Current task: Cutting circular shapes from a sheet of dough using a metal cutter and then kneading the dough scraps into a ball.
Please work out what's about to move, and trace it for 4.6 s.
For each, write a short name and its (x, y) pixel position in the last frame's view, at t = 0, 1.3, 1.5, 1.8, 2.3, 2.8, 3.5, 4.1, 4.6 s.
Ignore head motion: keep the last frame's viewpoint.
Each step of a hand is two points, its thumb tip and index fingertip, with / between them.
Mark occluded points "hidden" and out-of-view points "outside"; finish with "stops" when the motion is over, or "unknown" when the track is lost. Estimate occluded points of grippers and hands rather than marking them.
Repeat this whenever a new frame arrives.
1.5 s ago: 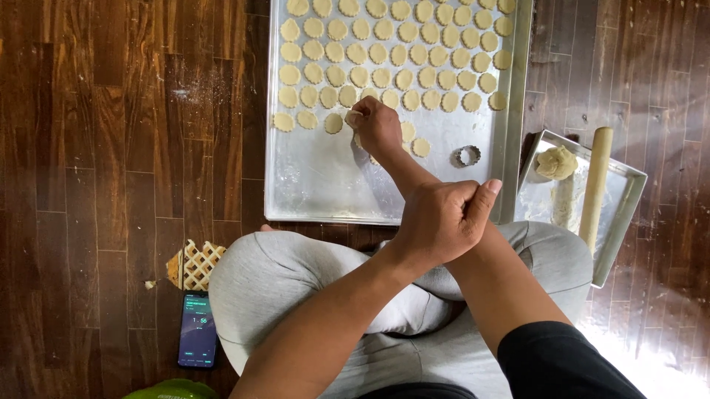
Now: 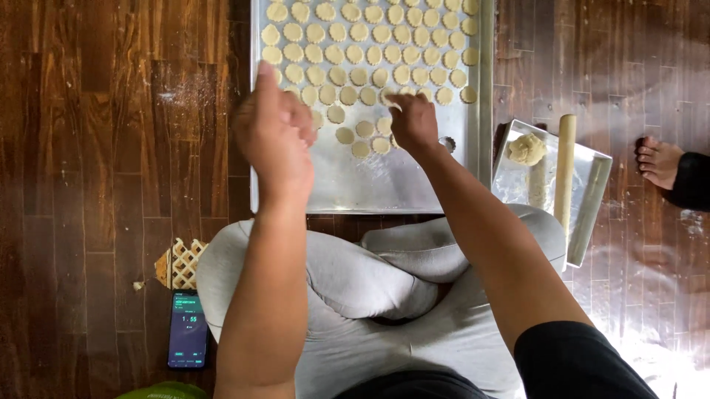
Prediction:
scalloped dough round: (385, 125) (382, 126) (381, 127) (376, 120) (356, 111) stops
left hand: (268, 74)/(283, 130) (246, 72)/(269, 120) (243, 68)/(267, 119) (242, 67)/(266, 118) (243, 66)/(266, 117) (246, 68)/(268, 119) stops
right hand: (396, 112)/(389, 99) (384, 117)/(388, 120) (387, 120)/(388, 125) (383, 111)/(384, 113) (361, 112)/(362, 107) (361, 107)/(363, 109) (381, 115)/(374, 109) (367, 130)/(369, 130) (369, 130)/(367, 133)

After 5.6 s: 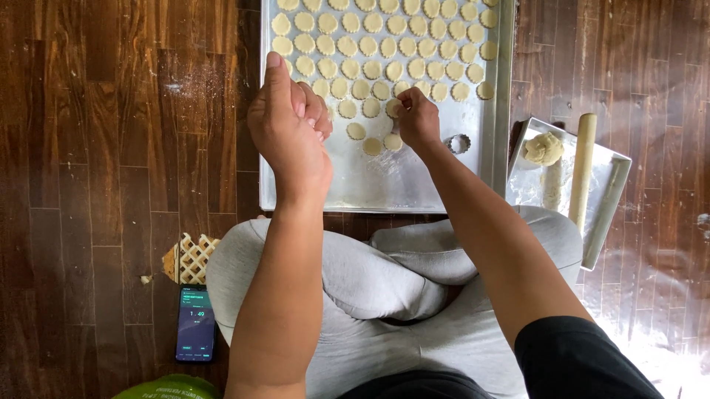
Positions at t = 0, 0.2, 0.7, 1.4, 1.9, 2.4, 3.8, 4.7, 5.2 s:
scalloped dough round: (393, 142) (393, 142) (393, 142) (393, 142) (388, 144) (391, 142) (410, 109) stops
right hand: (399, 108)/(398, 103) (397, 106)/(395, 105) (397, 105)/(396, 107) (398, 126)/(400, 116) (395, 140)/(394, 137) (401, 134)/(395, 136) (409, 144)/(408, 131) (414, 132)/(412, 135) (413, 130)/(412, 132)

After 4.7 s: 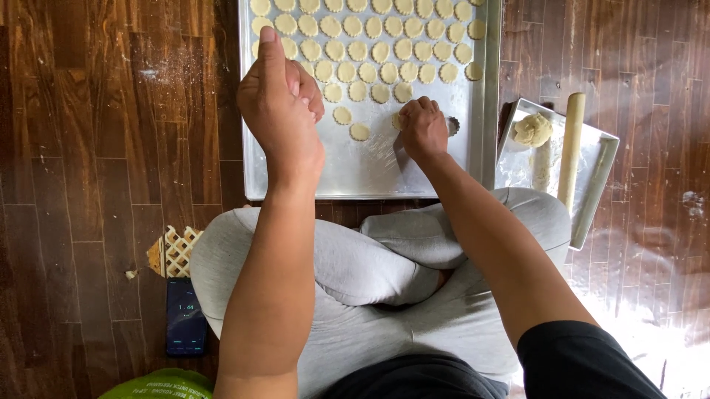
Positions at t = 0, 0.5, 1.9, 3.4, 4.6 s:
scalloped dough round: (398, 122) (398, 119) (420, 93) hidden (428, 91)
scalloped dough round: (359, 132) (359, 132) (359, 132) (405, 94) (450, 93)
left hand: (266, 39)/(284, 101) (262, 40)/(283, 99) (284, 35)/(297, 96) (288, 31)/(304, 92) (342, 51)/(348, 23)
right hand: (407, 117)/(405, 120) (405, 114)/(405, 116) (424, 87)/(425, 91) (416, 96)/(412, 84) (378, 91)/(376, 81)

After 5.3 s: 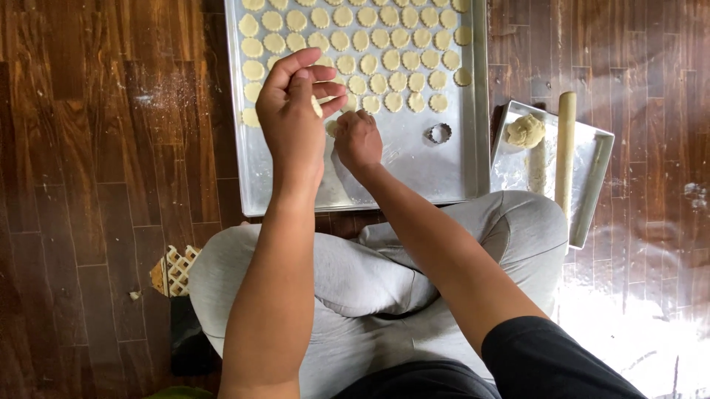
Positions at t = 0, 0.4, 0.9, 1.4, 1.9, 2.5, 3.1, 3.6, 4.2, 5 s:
scalloped dough round: (334, 129) (334, 129) (336, 136) (460, 100) (454, 100) (467, 100) stops
large lump of dough: (525, 132) (525, 132) (525, 132) (525, 132) (525, 132) (525, 132) (525, 132) (525, 132) (525, 132) (520, 113)
left hand: (305, 78)/(319, 54) (297, 77)/(312, 53) (297, 79)/(311, 53) (308, 79)/(323, 59) (345, 100)/(368, 88) (443, 155)/(406, 120) (428, 235)/(405, 203) (444, 317)/(432, 293) (441, 315)/(426, 297) (439, 304)/(422, 296)
right hand: (342, 129)/(341, 130) (336, 128)/(344, 120) (344, 133)/(345, 136) (469, 97)/(471, 90) (458, 101)/(466, 88) (416, 137)/(396, 129) (510, 198)/(475, 228) (558, 256)/(528, 291) (582, 245)/(542, 268) (504, 119)/(537, 113)

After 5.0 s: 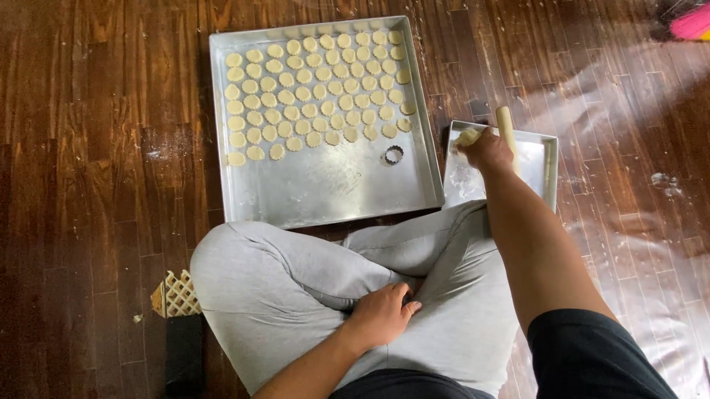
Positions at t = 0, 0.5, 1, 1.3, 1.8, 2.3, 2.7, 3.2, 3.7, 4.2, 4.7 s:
large lump of dough: (469, 140) (459, 145) (374, 222) (356, 201) (357, 201) (364, 204) (345, 200) (350, 205) (349, 203) (351, 201) (285, 179)
left hand: (417, 305)/(402, 302) (413, 290)/(407, 266) (397, 242)/(383, 207) (365, 198)/(355, 191) (359, 178)/(354, 186) (363, 179)/(357, 193) (334, 168)/(338, 185) (339, 174)/(342, 194) (348, 175)/(349, 194) (351, 178)/(346, 194) (267, 150)/(280, 168)
right hand: (458, 147)/(485, 138) (467, 139)/(458, 152) (377, 206)/(372, 223) (379, 208)/(376, 184) (359, 213)/(367, 186) (374, 205)/(366, 199) (375, 211)/(367, 211) (385, 204)/(376, 192) (365, 209)/(361, 219) (352, 220)/(359, 234) (387, 212)/(375, 216)

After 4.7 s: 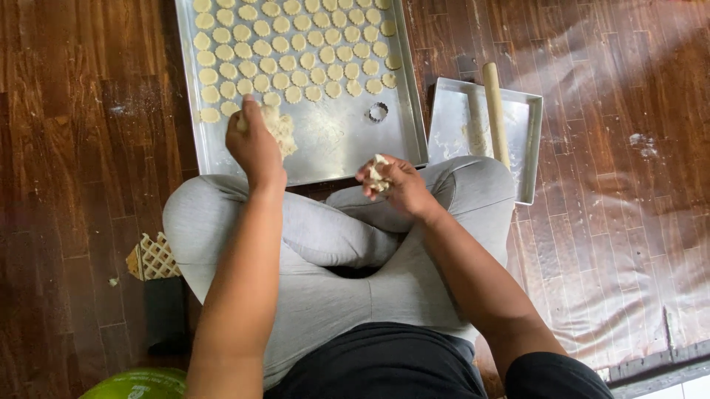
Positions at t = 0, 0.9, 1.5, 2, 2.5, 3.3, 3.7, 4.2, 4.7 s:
large lump of dough: (272, 131) (354, 158) (350, 157) (326, 147) (337, 153) (475, 92) (469, 95) (467, 108) (467, 108)
small piece of dough: (379, 175) hidden hidden (390, 171) (395, 180) (461, 113) (452, 109) (355, 176) (324, 167)
left hand: (251, 97)/(266, 117) (363, 141)/(352, 140) (359, 135)/(346, 142) (327, 118)/(321, 131) (337, 124)/(333, 136) (373, 152)/(364, 127) (365, 143)/(361, 127) (357, 147)/(363, 149) (302, 121)/(323, 134)
right hand: (377, 166)/(365, 171) (369, 157)/(369, 166) (364, 154)/(361, 169) (391, 145)/(387, 159) (396, 139)/(388, 173) (453, 99)/(470, 113) (451, 110)/(458, 102) (349, 158)/(354, 184) (372, 140)/(366, 146)

